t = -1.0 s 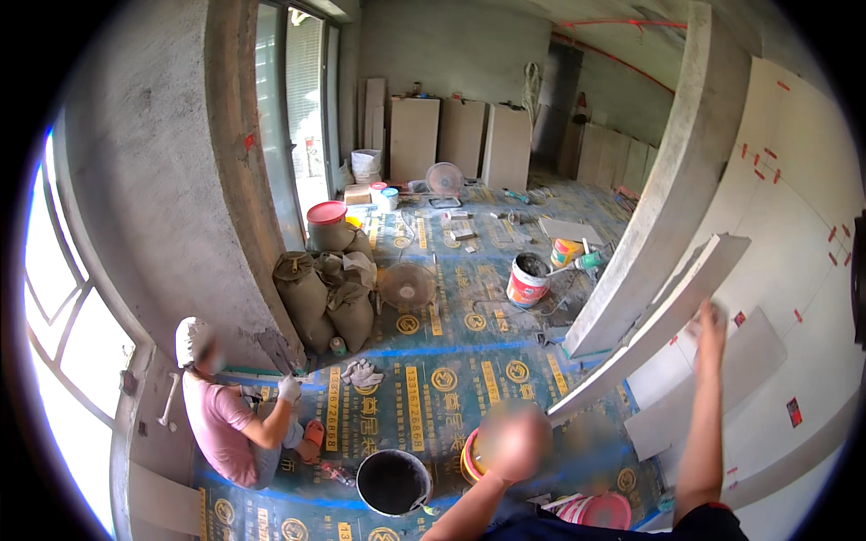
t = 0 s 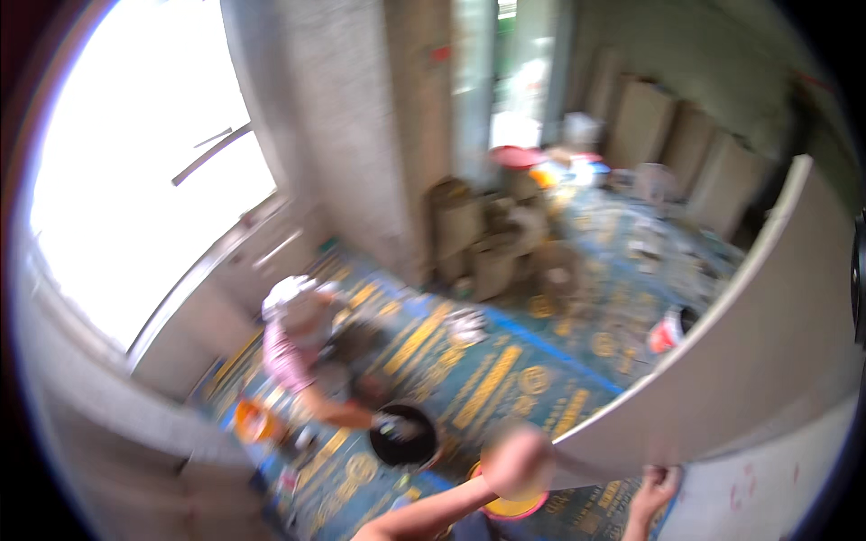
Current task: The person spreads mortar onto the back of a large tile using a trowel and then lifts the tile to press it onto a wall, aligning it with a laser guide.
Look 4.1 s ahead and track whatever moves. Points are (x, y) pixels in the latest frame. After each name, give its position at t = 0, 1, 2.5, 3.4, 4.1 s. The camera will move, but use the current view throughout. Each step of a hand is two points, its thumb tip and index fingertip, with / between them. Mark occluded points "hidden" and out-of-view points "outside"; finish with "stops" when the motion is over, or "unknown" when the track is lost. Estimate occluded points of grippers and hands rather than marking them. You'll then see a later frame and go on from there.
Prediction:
large beige tile: (724, 379) (447, 319) hidden hidden hidden
left hand: (551, 452)/(548, 446) (387, 473)/(379, 467) unknown
right hand: (655, 466)/(664, 460) (574, 445)/(574, 433) (52, 362)/(62, 364) (57, 359)/(68, 362) (64, 361)/(73, 362)

